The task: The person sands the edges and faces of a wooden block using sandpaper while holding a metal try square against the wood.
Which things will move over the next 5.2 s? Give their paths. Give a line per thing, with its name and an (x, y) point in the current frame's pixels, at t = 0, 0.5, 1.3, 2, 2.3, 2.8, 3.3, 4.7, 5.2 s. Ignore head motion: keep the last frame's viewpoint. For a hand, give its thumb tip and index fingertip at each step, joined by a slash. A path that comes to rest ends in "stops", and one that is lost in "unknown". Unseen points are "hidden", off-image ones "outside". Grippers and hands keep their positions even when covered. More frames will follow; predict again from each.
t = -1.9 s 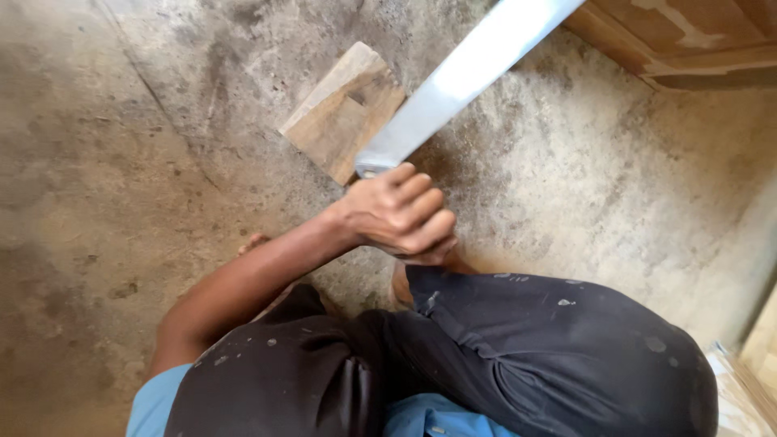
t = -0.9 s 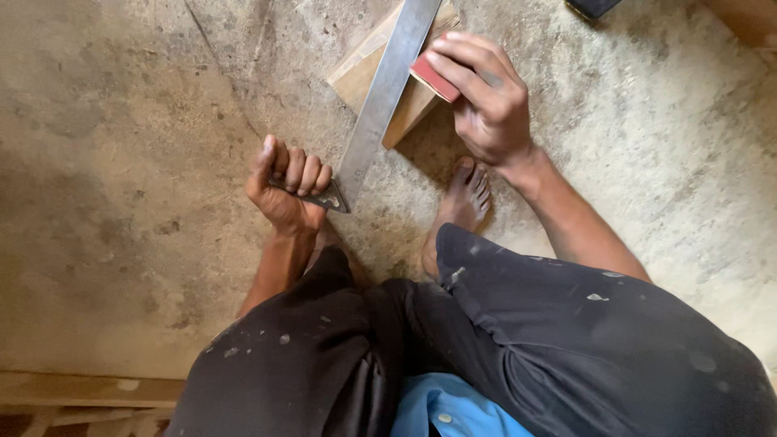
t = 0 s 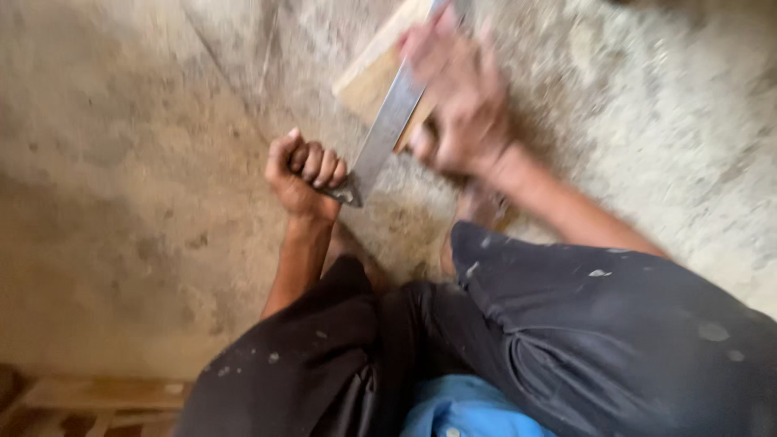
metal try square: (385, 134) (392, 94) (379, 107) (391, 93) (376, 128) (364, 144) (380, 122) (373, 126) (368, 120)
red sandpaper piece: (425, 36) (369, 130) (388, 129) (374, 131) (414, 58) (380, 121) hidden (431, 52) (424, 53)
left hand: (286, 132)/(289, 170) (282, 112)/(284, 152) (285, 105)/(286, 144) (289, 101)/(289, 141) (288, 102)/(289, 143) (284, 103)/(286, 144) (283, 106)/(285, 146) (281, 112)/(283, 152) (265, 108)/(273, 144)
right hand: (406, 135)/(393, 69) (395, 160)/(370, 108) (395, 125)/(381, 118) (398, 104)/(373, 108) (453, 45)/(419, 50) (395, 127)/(374, 121) (454, 40)/(468, 62) (444, 93)/(425, 42) (438, 86)/(419, 60)

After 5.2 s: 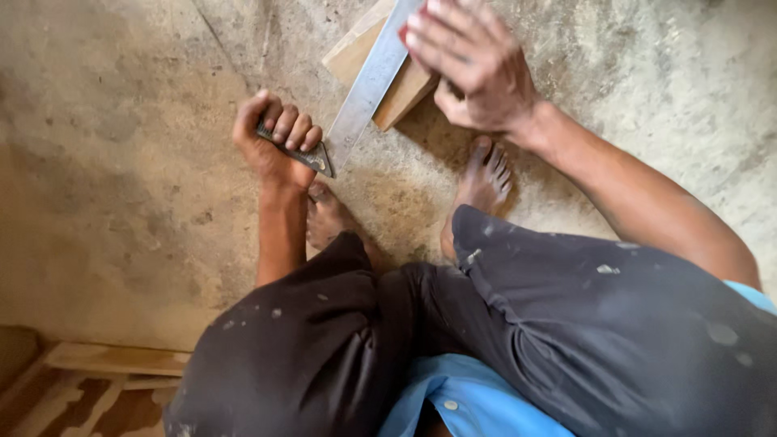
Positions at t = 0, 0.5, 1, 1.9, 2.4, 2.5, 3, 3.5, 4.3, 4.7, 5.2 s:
metal try square: (361, 104) (359, 118) (354, 139) (362, 132) (358, 134) (360, 140) (358, 145) (358, 141) (365, 132) (365, 129) (368, 124)
red sandpaper piece: (414, 33) (429, 48) (383, 113) (426, 27) (390, 87) (403, 84) (437, 33) (557, 9) (454, 59) (443, 57) (452, 57)
left hand: (256, 91)/(265, 127) (225, 112)/(261, 135) (251, 123)/(266, 153) (242, 127)/(266, 153) (237, 129)/(263, 151) (236, 134)/(263, 153) (237, 142)/(260, 160) (252, 131)/(260, 159) (247, 120)/(257, 153) (241, 118)/(259, 148) (240, 111)/(260, 145)
right hand: (429, 68)/(409, 39) (439, 62)/(420, 57) (382, 125)/(369, 119) (440, 32)/(421, 21) (402, 88)/(385, 83) (405, 88)/(387, 92) (437, 59)/(423, 51) outside (455, 65)/(448, 52) (470, 43)/(442, 34) (473, 43)/(450, 34)

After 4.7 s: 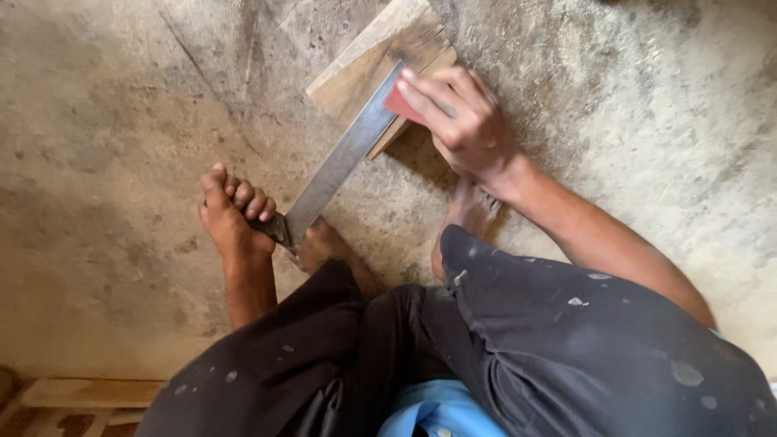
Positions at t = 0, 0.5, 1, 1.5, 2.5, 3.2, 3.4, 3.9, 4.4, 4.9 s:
red sandpaper piece: (407, 101) (416, 101) (408, 90) (394, 87) (408, 118) (403, 106) (411, 113) (390, 89) (384, 86) (402, 104)
left hand: (206, 165)/(226, 193) (203, 160)/(226, 191) (209, 162)/(234, 189) (212, 167)/(230, 196) (201, 167)/(223, 187) (200, 153)/(221, 180) (196, 155)/(218, 180) (195, 159)/(216, 184) (202, 161)/(220, 189) (201, 161)/(221, 180)
right hand: (434, 86)/(405, 79) (436, 87)/(413, 79) (438, 94)/(411, 82) (434, 87)/(398, 77) (421, 101)/(400, 93) (430, 109)/(396, 92) (435, 118)/(394, 102) (427, 108)/(387, 87) (396, 113)/(381, 80) (412, 109)/(384, 83)

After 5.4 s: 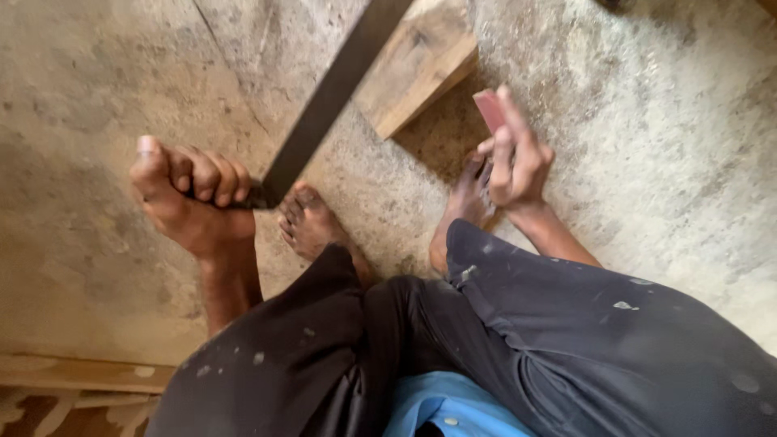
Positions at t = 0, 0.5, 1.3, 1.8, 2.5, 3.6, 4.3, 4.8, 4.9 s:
metal try square: (316, 119) (323, 113) (351, 161) (353, 162) (352, 160) (351, 161) (350, 172) (349, 173) (351, 166)
red sandpaper piece: (490, 112) (514, 84) (417, 113) (411, 106) (416, 98) (414, 92) (411, 114) (406, 112) (412, 95)
left hand: (162, 164)/(196, 192) (177, 132)/(202, 163) (238, 163)/(246, 187) (236, 171)/(250, 204) (233, 179)/(249, 207) (232, 179)/(246, 210) (232, 185)/(247, 215) stops
right hand: (508, 131)/(506, 92) (515, 80)/(508, 70) (416, 110)/(411, 97) (411, 98)/(410, 80) (416, 86)/(421, 71) (416, 76)/(420, 67) (417, 74)/(417, 83) (408, 88)/(408, 84) (417, 82)/(417, 79)

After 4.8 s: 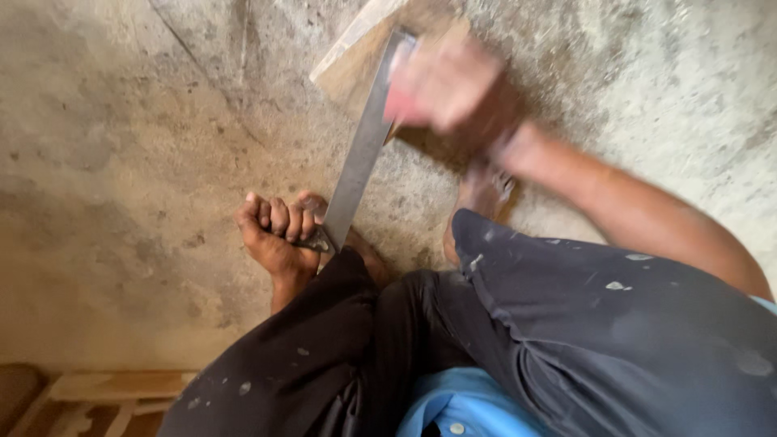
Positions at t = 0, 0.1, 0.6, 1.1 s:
red sandpaper piece: (406, 98) (410, 79) (409, 83) (402, 94)
right hand: (405, 73)/(405, 69) (413, 65)/(413, 61) (409, 66)/(411, 52) (405, 81)/(413, 84)

